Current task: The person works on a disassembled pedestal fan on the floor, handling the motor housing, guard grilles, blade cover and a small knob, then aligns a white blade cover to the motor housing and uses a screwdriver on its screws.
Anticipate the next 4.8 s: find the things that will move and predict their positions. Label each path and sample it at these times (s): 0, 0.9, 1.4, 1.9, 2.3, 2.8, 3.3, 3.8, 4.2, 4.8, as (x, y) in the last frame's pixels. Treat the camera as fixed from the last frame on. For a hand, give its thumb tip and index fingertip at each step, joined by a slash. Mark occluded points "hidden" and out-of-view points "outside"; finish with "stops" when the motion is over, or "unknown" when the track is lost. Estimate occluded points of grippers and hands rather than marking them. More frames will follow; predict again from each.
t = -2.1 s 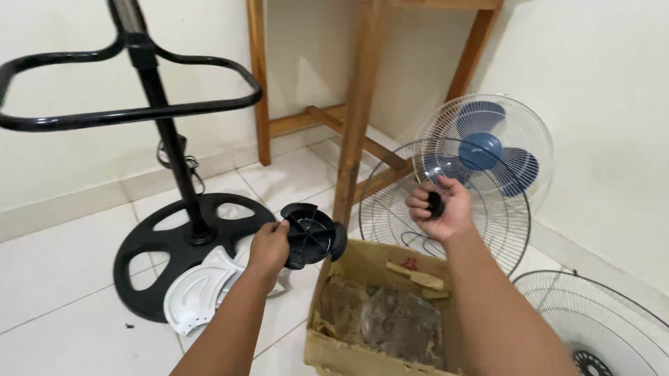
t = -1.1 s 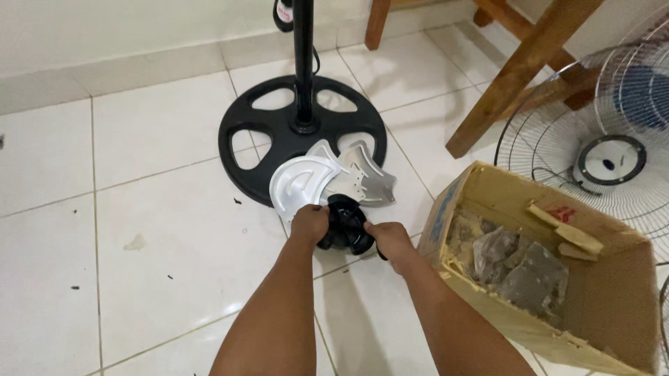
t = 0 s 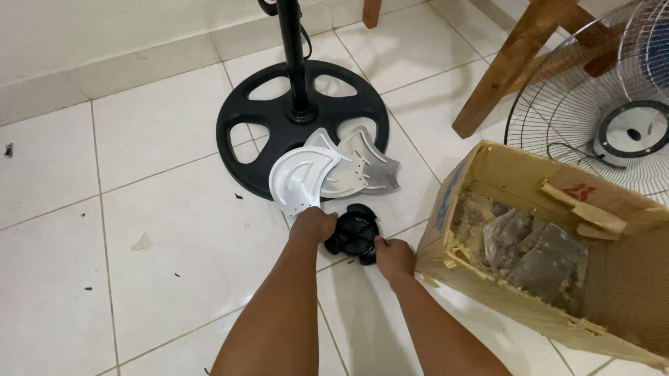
small black round knob: hidden hidden hidden hidden hidden hidden hidden hidden (351, 203) (515, 160)
left hand: (337, 214)/(320, 219) (382, 220)/(364, 224) (348, 214)/(328, 219) (349, 212)/(329, 222) (349, 212)/(329, 223) (350, 216)/(329, 227) (338, 214)/(317, 223) (342, 204)/(321, 211) (350, 188)/(366, 194) (523, 153)/(531, 156)
right hand: (376, 235)/(379, 251) (379, 199)/(360, 197) (385, 207)/(367, 208) (374, 216)/(364, 211) (372, 221)/(367, 218) (369, 226)/(367, 226) (375, 232)/(366, 226) (373, 214)/(365, 211) (354, 199)/(349, 186) outside/(667, 185)

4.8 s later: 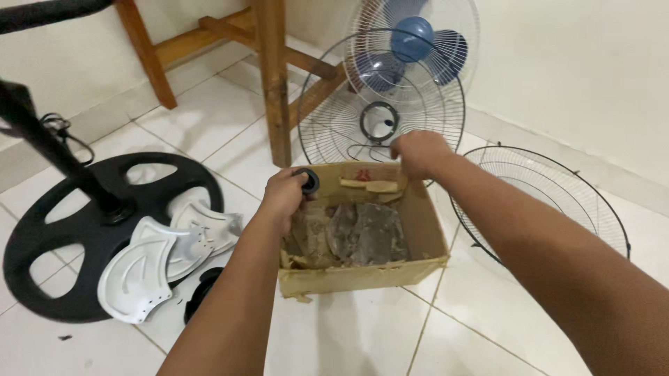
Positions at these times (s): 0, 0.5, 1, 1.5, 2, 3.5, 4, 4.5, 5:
small black round knob: (305, 181) (407, 181) (419, 179) (345, 158) (311, 169) (311, 201) (311, 198) (306, 193) (311, 187)
paintbrush with yellow handle: hidden (504, 239) (488, 216) (413, 121) (352, 137) (371, 169) (366, 214) (371, 168) (362, 173)
left hand: (306, 174)/(315, 173) (412, 180)/(409, 182) (423, 180)/(416, 177) (334, 149)/(348, 150) (307, 148)/(319, 155) (305, 182)/(318, 192) (310, 184)/(322, 192) (302, 177)/(316, 184) (308, 161)/(326, 169)
right hand: (410, 169)/(396, 158) (513, 221)/(512, 221) (486, 235)/(488, 226) (389, 122)/(379, 105) (326, 156)/(321, 139) (349, 180)/(343, 166) (344, 209)/(331, 192) (350, 187)/(343, 177) (347, 186)/(343, 175)

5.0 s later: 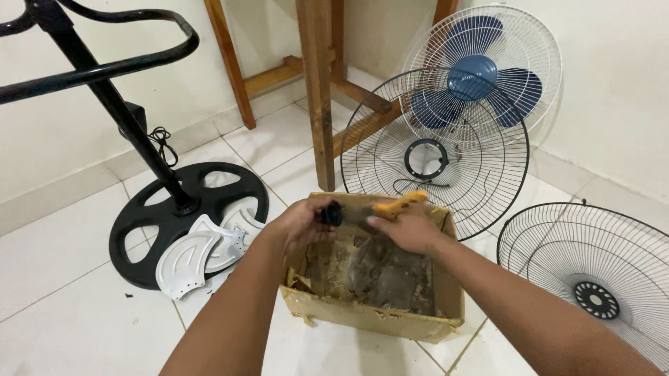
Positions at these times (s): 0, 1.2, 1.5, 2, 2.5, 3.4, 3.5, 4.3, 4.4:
black plastic fan blade hub: (230, 298) (230, 298) (230, 298) (230, 298) (230, 298) (230, 298) (230, 298) (217, 314) (213, 316)
small black round knob: (330, 215) (351, 195) (350, 200) (303, 189) (180, 302) (191, 315) (191, 316) (169, 316) (164, 317)
paintbrush with yellow handle: (387, 210) (404, 194) (414, 184) (367, 172) (233, 244) (286, 261) (287, 277) stops
left hand: (331, 190)/(349, 200) (348, 179)/(354, 194) (349, 183)/(350, 199) (306, 161)/(308, 177) (196, 299)/(184, 284) (209, 325)/(200, 306) (210, 329)/(200, 307) (178, 305)/(210, 294) (177, 306)/(207, 293)
right hand: (368, 220)/(370, 208) (373, 201)/(374, 191) (382, 187)/(384, 190) (340, 183)/(341, 186) (244, 261)/(252, 247) (279, 282)/(279, 267) (272, 289)/(275, 276) (250, 304)/(253, 295) (252, 298)/(249, 297)

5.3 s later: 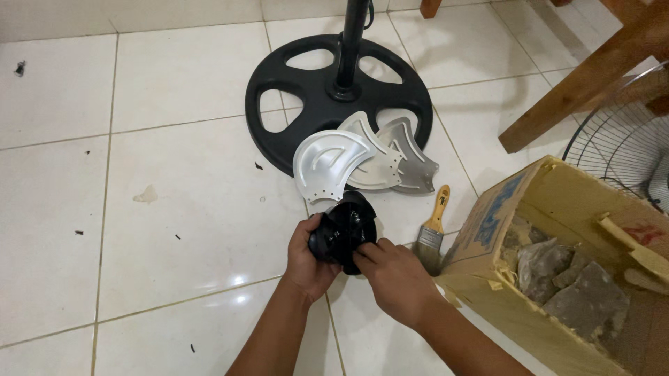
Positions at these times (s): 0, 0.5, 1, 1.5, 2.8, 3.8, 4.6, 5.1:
black plastic fan blade hub: (343, 232) (324, 232) (327, 232) (305, 228) (301, 250) (307, 247) (322, 243) (314, 250)
left hand: (315, 217)/(345, 215) (297, 216)/(327, 217) (304, 217)/(330, 217) (273, 217)/(303, 212) (274, 237)/(300, 234) (281, 234)/(305, 230) (302, 229)/(326, 222) (292, 235)/(319, 228)
right hand: (374, 276)/(356, 260) (356, 274)/(341, 260) (358, 272)/(339, 263) (349, 261)/(327, 242) (333, 285)/(322, 265) (332, 284)/(325, 263) (343, 283)/(333, 252) (327, 279)/(327, 278)

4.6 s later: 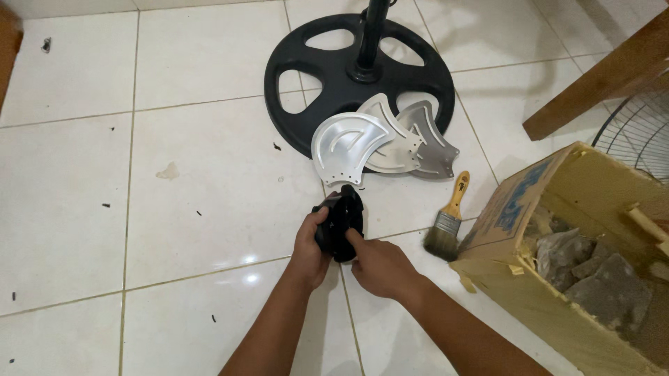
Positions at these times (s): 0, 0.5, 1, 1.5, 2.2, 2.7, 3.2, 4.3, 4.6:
black plastic fan blade hub: (340, 223) (332, 230) (317, 220) (321, 215) (329, 215) (338, 213) (338, 227) (336, 224) (338, 219)
left hand: (320, 209)/(343, 204) (310, 215)/(336, 209) (288, 207)/(314, 203) (301, 200)/(322, 194) (308, 197)/(331, 195) (317, 193)/(339, 192) (316, 211)/(337, 203) (314, 209)/(338, 201) (316, 203)/(340, 203)
right hand: (358, 264)/(349, 234) (342, 259)/(342, 259) (345, 257)/(330, 240) (356, 259)/(334, 231) (358, 256)/(342, 231) (368, 250)/(354, 232) (364, 262)/(352, 243) stops

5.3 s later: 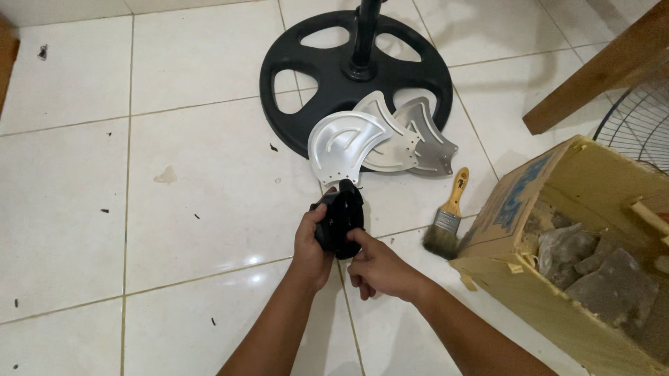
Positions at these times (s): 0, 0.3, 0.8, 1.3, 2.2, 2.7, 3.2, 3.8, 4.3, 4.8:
black plastic fan blade hub: (340, 219) (337, 222) (322, 224) (314, 228) (296, 235) (309, 226) (328, 223) (324, 221) (327, 227) (318, 226)
left hand: (318, 208)/(337, 196) (314, 210)/(334, 196) (289, 211)/(318, 206) (280, 216)/(309, 210) (262, 227)/(283, 220) (275, 217)/(303, 208) (306, 205)/(328, 200) (302, 205)/(325, 200) (307, 211)/(329, 207) (289, 213)/(315, 198)
right hand: (353, 269)/(343, 243) (348, 269)/(342, 250) (348, 270)/(337, 252) (395, 238)/(388, 232) (353, 206)/(353, 199) (347, 253)/(335, 242) (356, 263)/(344, 237) (350, 262)/(335, 238) stops

